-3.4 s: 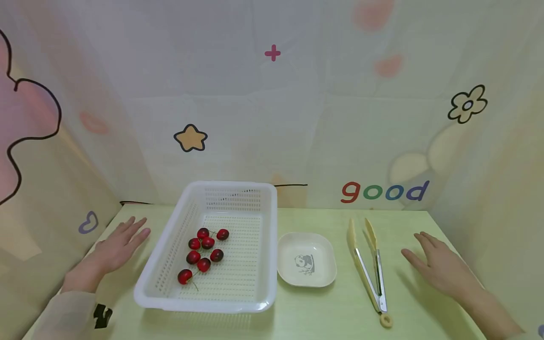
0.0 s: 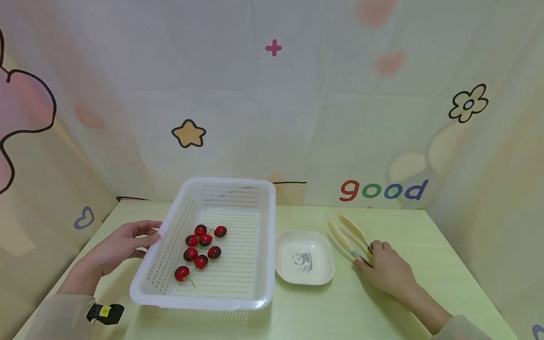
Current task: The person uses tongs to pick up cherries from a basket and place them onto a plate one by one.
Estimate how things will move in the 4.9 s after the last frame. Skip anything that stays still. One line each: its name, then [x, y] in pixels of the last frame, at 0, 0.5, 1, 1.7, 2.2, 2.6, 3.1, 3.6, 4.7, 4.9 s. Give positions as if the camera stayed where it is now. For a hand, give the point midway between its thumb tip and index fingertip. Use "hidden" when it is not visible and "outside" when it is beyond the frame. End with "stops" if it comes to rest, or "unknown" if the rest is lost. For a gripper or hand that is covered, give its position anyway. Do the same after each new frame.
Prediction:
yellow-tipped metal tongs: [364, 253] [363, 245] [363, 241] [361, 232] [354, 220] [342, 210] [324, 208] [295, 208] [254, 217] [252, 218]
right hand: [360, 251] [357, 241] [356, 236] [353, 227] [346, 218] [335, 211] [317, 208] [294, 210] [255, 216] [252, 216]

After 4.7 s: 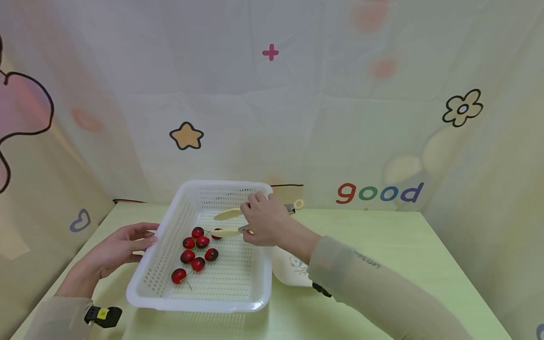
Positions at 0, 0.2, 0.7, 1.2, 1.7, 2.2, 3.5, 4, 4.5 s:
yellow-tipped metal tongs: [252, 219] [249, 220] [245, 223] [244, 226] [246, 223] [254, 218] [314, 217] [330, 229] [331, 247]
red cherry: [217, 233] [217, 233] [217, 233] [218, 232] [217, 229] [219, 220] [269, 208] [285, 218] [289, 239]
right hand: [253, 218] [249, 218] [248, 223] [247, 226] [250, 223] [257, 217] [308, 217] [322, 229] [322, 244]

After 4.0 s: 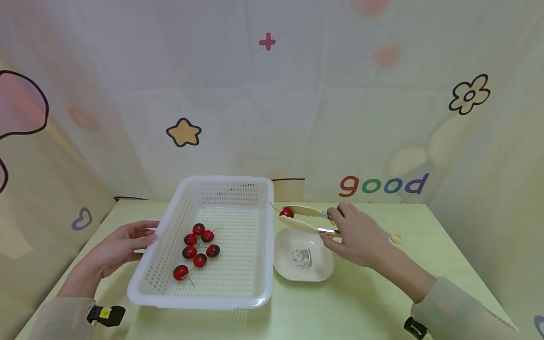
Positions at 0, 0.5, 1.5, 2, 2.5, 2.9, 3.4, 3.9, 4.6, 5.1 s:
yellow-tipped metal tongs: [332, 224] [334, 242] [337, 233] [338, 222] [327, 211] [306, 211] [281, 210] [260, 219] [249, 234] [245, 236]
red cherry: [286, 213] [291, 235] [290, 247] stops
right hand: [324, 224] [325, 239] [330, 232] [330, 221] [319, 211] [301, 214] [281, 212] [260, 220] [250, 233] [247, 237]

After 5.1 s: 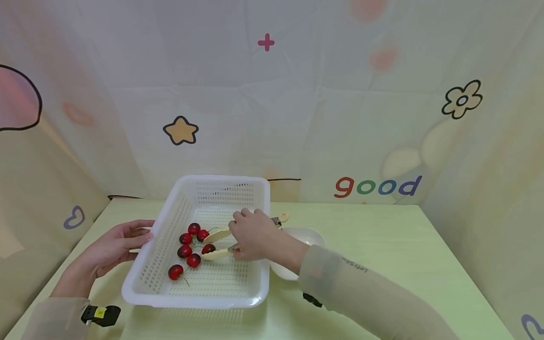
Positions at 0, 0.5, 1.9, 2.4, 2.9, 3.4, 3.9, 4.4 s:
yellow-tipped metal tongs: [241, 236] [240, 237] [259, 221] [282, 216] [303, 215] [325, 218] [334, 234] [337, 240]
red cherry: [208, 250] [206, 247] [217, 225] [237, 216] [258, 210] [281, 211] [292, 228] [296, 236]
right hand: [243, 236] [242, 236] [260, 221] [280, 218] [299, 217] [318, 221] [326, 233] [328, 239]

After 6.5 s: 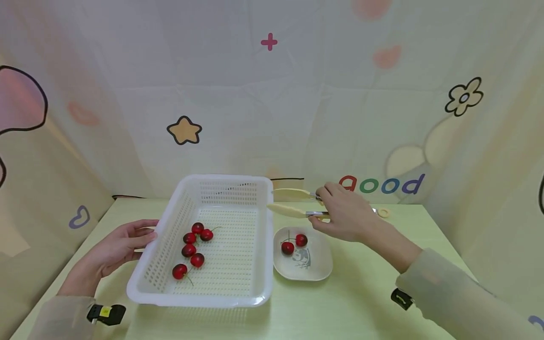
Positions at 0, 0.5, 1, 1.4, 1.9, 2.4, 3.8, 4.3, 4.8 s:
yellow-tipped metal tongs: [322, 206] [296, 203] [273, 207] [260, 210] [246, 222] [241, 226] [239, 224] [243, 221] [256, 218]
red cherry: [207, 235] [207, 235] [207, 235] [207, 235] [207, 235] [207, 235] [202, 227] [203, 224] [212, 218]
right hand: [315, 207] [294, 204] [273, 209] [261, 211] [249, 222] [245, 226] [242, 222] [245, 219] [256, 217]

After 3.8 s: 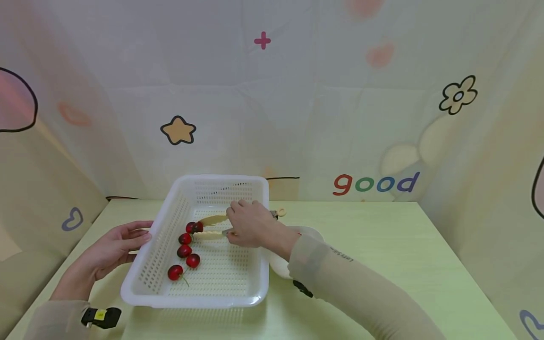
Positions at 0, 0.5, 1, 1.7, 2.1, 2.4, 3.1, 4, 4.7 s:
yellow-tipped metal tongs: [235, 224] [238, 222] [251, 218] [275, 215] [292, 215] [306, 218] [331, 231] [333, 241] [333, 228]
red cherry: [197, 228] [198, 224] [207, 219] [228, 212] [243, 211] [256, 212] [284, 220] [283, 236] [285, 238]
right hand: [237, 222] [240, 220] [251, 217] [274, 216] [288, 217] [300, 219] [323, 229] [325, 239] [324, 226]

